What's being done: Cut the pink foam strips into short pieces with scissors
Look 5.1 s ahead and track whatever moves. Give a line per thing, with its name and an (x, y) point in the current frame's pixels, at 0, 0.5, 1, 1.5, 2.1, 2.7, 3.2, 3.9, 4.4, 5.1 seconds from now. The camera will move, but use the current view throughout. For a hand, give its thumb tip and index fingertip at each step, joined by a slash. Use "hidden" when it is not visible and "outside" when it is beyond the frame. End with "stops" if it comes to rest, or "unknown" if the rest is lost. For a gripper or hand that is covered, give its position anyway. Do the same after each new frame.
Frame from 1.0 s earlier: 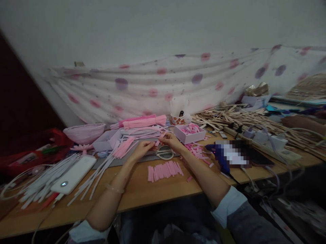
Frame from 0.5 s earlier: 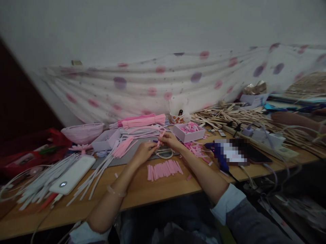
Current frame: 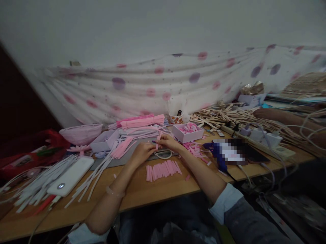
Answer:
short pink foam pieces: (158, 142) (157, 143) (156, 144) (156, 146) (155, 146) (153, 143) stops
left hand: (158, 150)/(158, 151) (157, 148)/(156, 150) (156, 151)/(155, 152) (157, 154)/(158, 151) (156, 148)/(158, 149) (150, 147)/(153, 143) (151, 150)/(153, 144) (151, 150)/(154, 143) (148, 142)/(151, 143) (150, 143)/(151, 140)

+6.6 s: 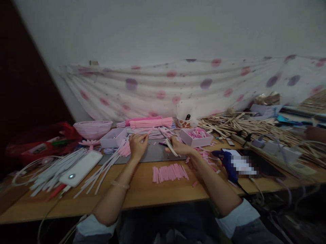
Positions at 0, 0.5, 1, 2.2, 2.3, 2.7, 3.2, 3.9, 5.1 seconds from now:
white-handled scissors: (169, 144) (165, 147) (165, 147) (167, 146) (166, 148) (165, 151) stops
short pink foam pieces: (148, 136) (153, 140) (154, 141) (151, 139) (152, 141) (150, 151) (150, 172) (151, 175) (151, 175)
left hand: (148, 136)/(149, 136) (153, 139)/(155, 140) (154, 141)/(156, 142) (153, 138)/(154, 137) (154, 139)/(154, 138) (154, 153)/(151, 151) (155, 175)/(153, 169) (153, 135)/(150, 138) unknown
right hand: (164, 152)/(168, 144) (159, 150)/(164, 146) (158, 148)/(164, 147) (168, 147)/(169, 144) (169, 150)/(169, 147) (170, 152)/(168, 150) stops

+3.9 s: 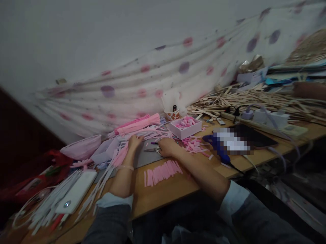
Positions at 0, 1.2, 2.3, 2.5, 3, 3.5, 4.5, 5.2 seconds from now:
long pink foam strip: hidden hidden (152, 127) (155, 124) (127, 137) (131, 149) (131, 139) (151, 139)
right hand: (161, 150)/(160, 147) (162, 151)/(159, 147) (162, 152)/(159, 147) (162, 152)/(159, 147) (163, 151)/(159, 148) (160, 150)/(159, 147) (147, 139)/(150, 142) (149, 138)/(154, 141)

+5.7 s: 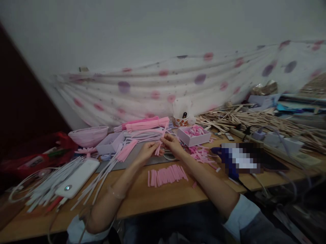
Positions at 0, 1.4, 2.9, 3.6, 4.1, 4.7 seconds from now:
long pink foam strip: (162, 140) (164, 138) (162, 140) (162, 139) (161, 142) (148, 132)
left hand: (162, 142)/(163, 147) (159, 150)/(159, 143) (160, 156)/(156, 147) (160, 151)/(160, 154) (158, 150)/(157, 156) (148, 140)/(149, 141)
right hand: (160, 139)/(163, 141) (161, 137)/(163, 141) (158, 143)/(159, 145) (157, 146)/(159, 147) (156, 146)/(158, 147) (168, 152)/(169, 151)

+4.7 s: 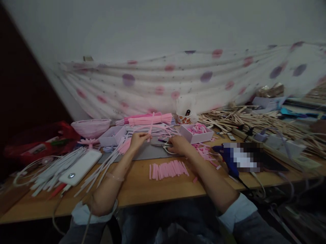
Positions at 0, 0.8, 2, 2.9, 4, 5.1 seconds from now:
white-handled scissors: (166, 147) (163, 141) (163, 145) (169, 154) stops
long pink foam strip: (151, 127) (155, 133) (148, 135) (148, 135) (158, 138) (161, 139)
left hand: (151, 135)/(151, 136) (153, 135)/(155, 136) (148, 134)/(149, 135) (151, 134)/(151, 135) (160, 138)/(161, 139) (163, 139)/(164, 140)
right hand: (170, 148)/(171, 147) (158, 147)/(164, 140) (161, 145)/(165, 145) (167, 133)/(166, 133) (159, 148)/(159, 134) (159, 149)/(159, 141)

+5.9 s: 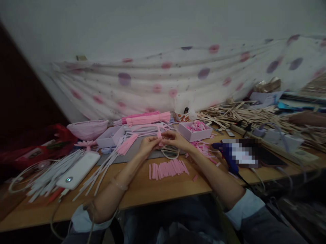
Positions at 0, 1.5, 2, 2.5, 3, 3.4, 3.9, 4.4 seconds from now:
white-handled scissors: (169, 152) (170, 139) (163, 140) (162, 140) (162, 140) (164, 141) (164, 148) (162, 147)
long pink foam strip: (160, 137) (146, 130) (151, 133) (152, 134) (152, 134) (151, 132) (146, 144) (146, 170)
left hand: (163, 139)/(162, 141) (148, 132)/(148, 133) (151, 133)/(152, 134) (152, 135)/(154, 135) (152, 136)/(154, 137) (152, 134)/(152, 135) (150, 145)/(146, 147) (153, 170)/(146, 165)
right hand: (161, 143)/(159, 138) (169, 140)/(171, 138) (159, 147)/(161, 135) (159, 143)/(160, 138) (160, 143)/(160, 140) (162, 141)/(162, 141) (167, 148)/(164, 145) (168, 149)/(165, 147)

